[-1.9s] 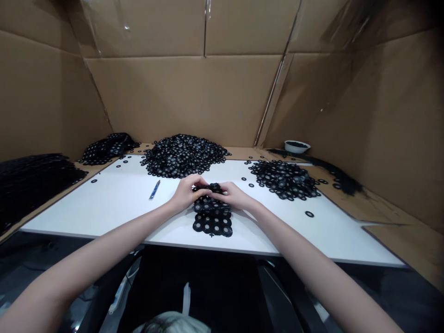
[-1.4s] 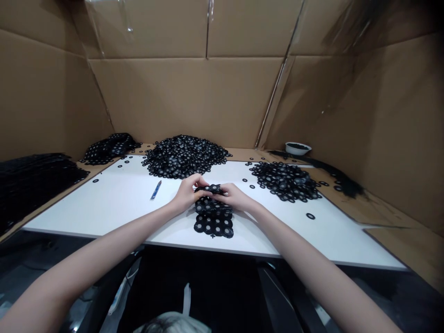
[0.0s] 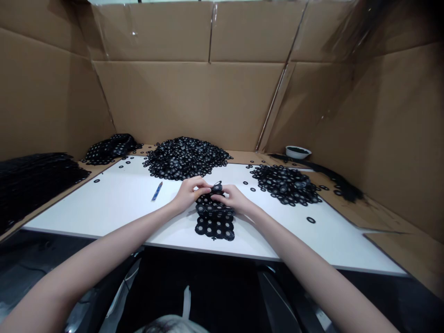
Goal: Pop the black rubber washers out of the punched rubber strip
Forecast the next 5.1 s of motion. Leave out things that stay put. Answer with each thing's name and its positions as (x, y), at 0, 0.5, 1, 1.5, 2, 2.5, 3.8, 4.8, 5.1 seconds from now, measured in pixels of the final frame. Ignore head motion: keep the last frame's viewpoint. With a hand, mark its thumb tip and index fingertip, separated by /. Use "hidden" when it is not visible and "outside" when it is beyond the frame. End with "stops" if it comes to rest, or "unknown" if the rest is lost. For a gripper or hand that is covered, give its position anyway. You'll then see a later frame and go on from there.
left hand: (211, 189)/(212, 191) (208, 183)/(208, 187) (197, 174)/(197, 176) (189, 170)/(187, 172) (193, 171)/(190, 170) (204, 180)/(206, 184) (214, 187)/(215, 190) (187, 167)/(190, 169) (189, 171)/(190, 165)

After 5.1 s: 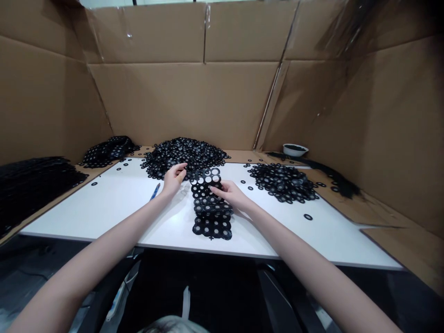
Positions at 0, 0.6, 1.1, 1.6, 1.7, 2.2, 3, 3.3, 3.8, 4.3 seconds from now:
left hand: (186, 171)/(188, 165) (204, 180)/(206, 175) (209, 190)/(208, 181) (209, 191)/(209, 183) (210, 192)/(208, 182) (209, 192)/(205, 186) stops

